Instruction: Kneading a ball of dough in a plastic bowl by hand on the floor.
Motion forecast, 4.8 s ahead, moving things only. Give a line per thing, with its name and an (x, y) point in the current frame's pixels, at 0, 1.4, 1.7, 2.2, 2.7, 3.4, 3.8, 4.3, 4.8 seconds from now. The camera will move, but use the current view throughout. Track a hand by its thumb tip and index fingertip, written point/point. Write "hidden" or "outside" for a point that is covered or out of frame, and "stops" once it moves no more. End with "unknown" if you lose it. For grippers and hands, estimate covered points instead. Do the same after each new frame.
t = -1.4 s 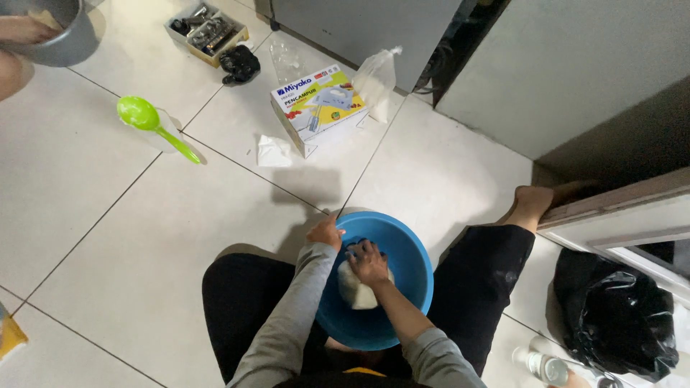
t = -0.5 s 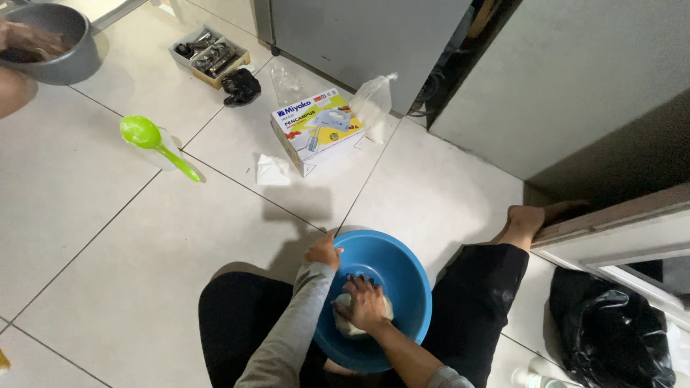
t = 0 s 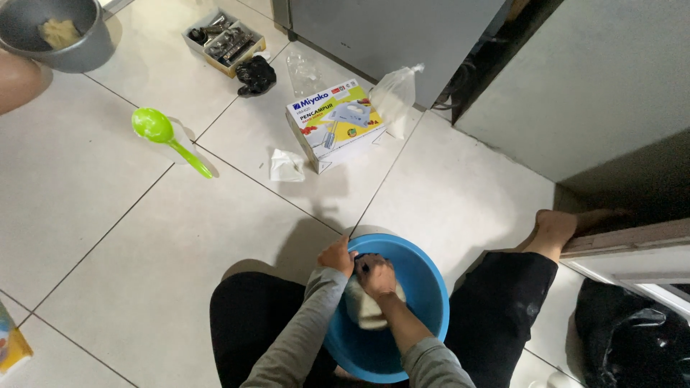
ball of white dough: (373, 301) (384, 307) (365, 303) (371, 310) (368, 302) (365, 293) (361, 294) (368, 309) (365, 318)
blue plastic bowl: (383, 308) (378, 293) (379, 301) (380, 305) (382, 308) (382, 303) (377, 308) (384, 315) (383, 301)
left hand: (355, 252)/(346, 240) (350, 242)/(343, 232) (347, 253)/(338, 244) (346, 256)/(338, 246) (347, 256)/(337, 247) (350, 262)/(335, 250) (343, 257)/(334, 249) (343, 249)/(336, 241) (343, 253)/(331, 239)
right hand: (354, 264)/(361, 266) (403, 317)/(406, 299) (373, 312)/(383, 317) (361, 303)/(358, 285) (349, 291)/(357, 279) (344, 281)/(351, 266) (340, 280)/(350, 267) (349, 293)/(356, 279) (363, 300)/(365, 312)

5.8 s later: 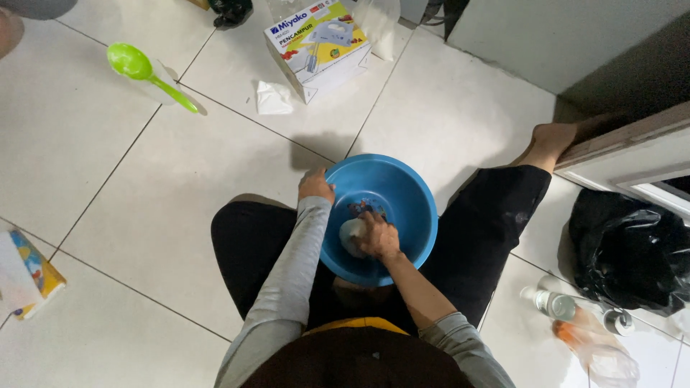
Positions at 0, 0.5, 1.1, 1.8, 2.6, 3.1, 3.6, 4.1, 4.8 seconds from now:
ball of white dough: (359, 237) (375, 226) (356, 223) (357, 229) (353, 225) (356, 220) (356, 225) (351, 235) (345, 236)
right hand: (360, 243)/(360, 218) (387, 217)/(390, 207) (355, 217)/(369, 206) (360, 236)/(376, 204) (364, 215)/(363, 201) (375, 202)/(373, 185) (364, 220)/(367, 199) (375, 247)/(362, 226) (353, 229)/(356, 230)

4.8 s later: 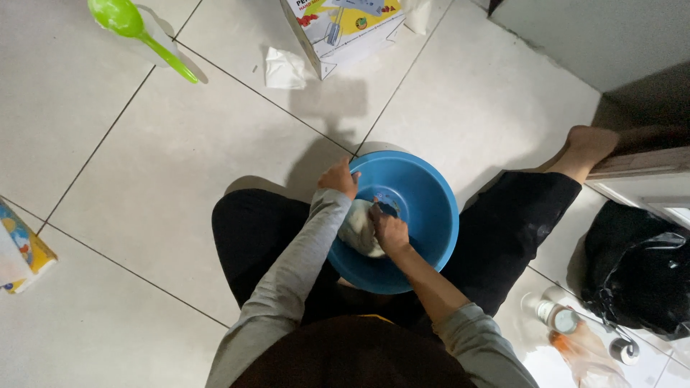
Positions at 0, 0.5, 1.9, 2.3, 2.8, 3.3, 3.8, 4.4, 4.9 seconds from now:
ball of white dough: (362, 227) (363, 222) (370, 235) (364, 222) (360, 218) (377, 227) (379, 225) (376, 222) (374, 235)
left hand: (356, 173)/(345, 165) (351, 175)/(346, 158) (348, 177)/(342, 161) (347, 180)/(341, 165) (342, 176)/(336, 164) (338, 225)/(322, 216) (397, 159)/(392, 127) (347, 171)/(337, 158) (368, 163)/(361, 150)
right hand: (371, 222)/(374, 222) (380, 216)/(382, 193) (378, 252)/(381, 249) (367, 222)/(364, 221) (357, 216)/(358, 216) (413, 201)/(416, 202) (385, 222)/(406, 201) (379, 211)/(374, 198) (387, 238)/(386, 242)

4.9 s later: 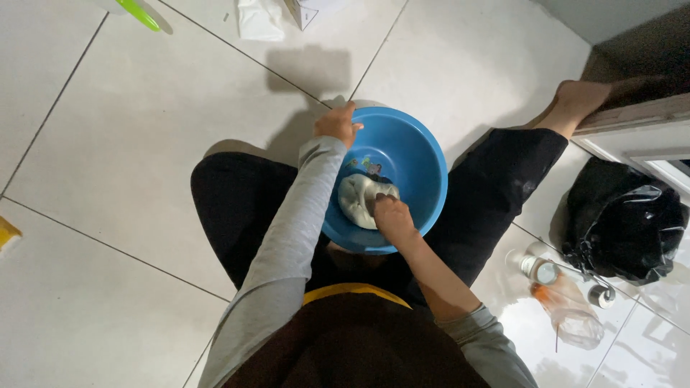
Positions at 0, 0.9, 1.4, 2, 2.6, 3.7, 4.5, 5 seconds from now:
ball of white dough: (367, 200) (365, 187) (374, 190) (380, 191) (369, 168) (367, 189) (370, 180) (370, 170)
left hand: (359, 123)/(351, 108) (341, 131)/(335, 109) (338, 132)/(332, 109) (338, 135)/(333, 117) (334, 133)/(323, 119) (361, 128)/(353, 113) (358, 130)/(347, 115) (353, 129)/(341, 114)
right hand: (381, 203)/(379, 207) (363, 191)/(364, 181) (343, 191)/(345, 187) (384, 207)/(382, 214) (345, 162)/(350, 169) (365, 182)/(377, 174) (355, 175)/(361, 166) (365, 142)/(371, 140)

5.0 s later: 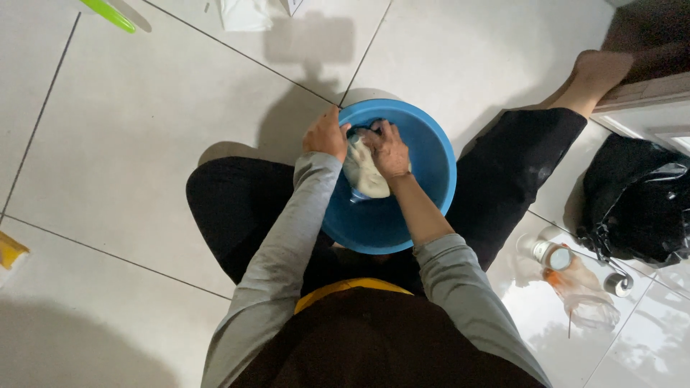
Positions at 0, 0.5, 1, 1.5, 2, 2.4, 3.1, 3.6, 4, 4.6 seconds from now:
ball of white dough: (370, 168) (379, 185) (380, 169) (375, 168) (360, 202) (399, 165) (377, 169) (371, 207) (375, 188) (377, 197)
left hand: (349, 126)/(335, 110) (350, 126)/(337, 112) (331, 145)/(314, 135) (347, 124)/(334, 110) (343, 127)/(333, 107) (337, 131)/(328, 112) (338, 131)/(329, 115) (338, 135)/(329, 122) (339, 135)/(329, 121) (343, 130)/(331, 112)
right hand: (363, 139)/(368, 136) (373, 203)/(382, 200) (385, 172)/(381, 171) (392, 133)/(403, 142) (362, 222)/(371, 201) (379, 192)/(395, 176) (375, 119)/(383, 137) (354, 210)/(366, 190) (344, 187)/(352, 172) (357, 183)/(362, 180)

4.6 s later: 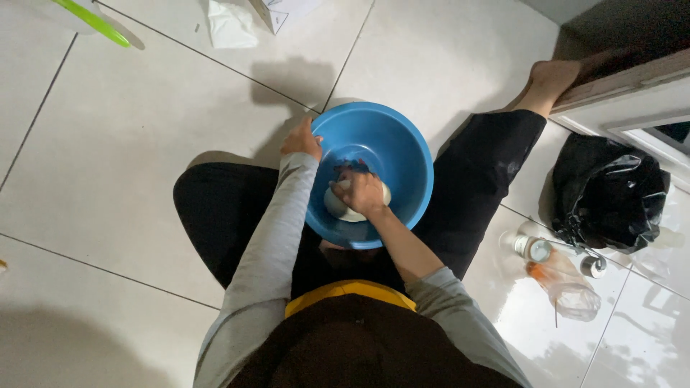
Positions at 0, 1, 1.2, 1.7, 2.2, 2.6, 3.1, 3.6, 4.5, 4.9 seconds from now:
ball of white dough: (356, 198) (360, 181) (355, 180) (354, 181) (363, 180) (350, 163) (345, 171) (342, 195) (340, 193) (356, 183)
right hand: (335, 186)/(341, 183) (330, 184)/(331, 171) (328, 174)/(332, 154) (324, 170)/(333, 160) (385, 153)/(381, 170) (342, 186)/(337, 185) (366, 168)/(366, 163) (330, 202)/(325, 180) (321, 200)/(334, 170) (350, 193)/(368, 172)

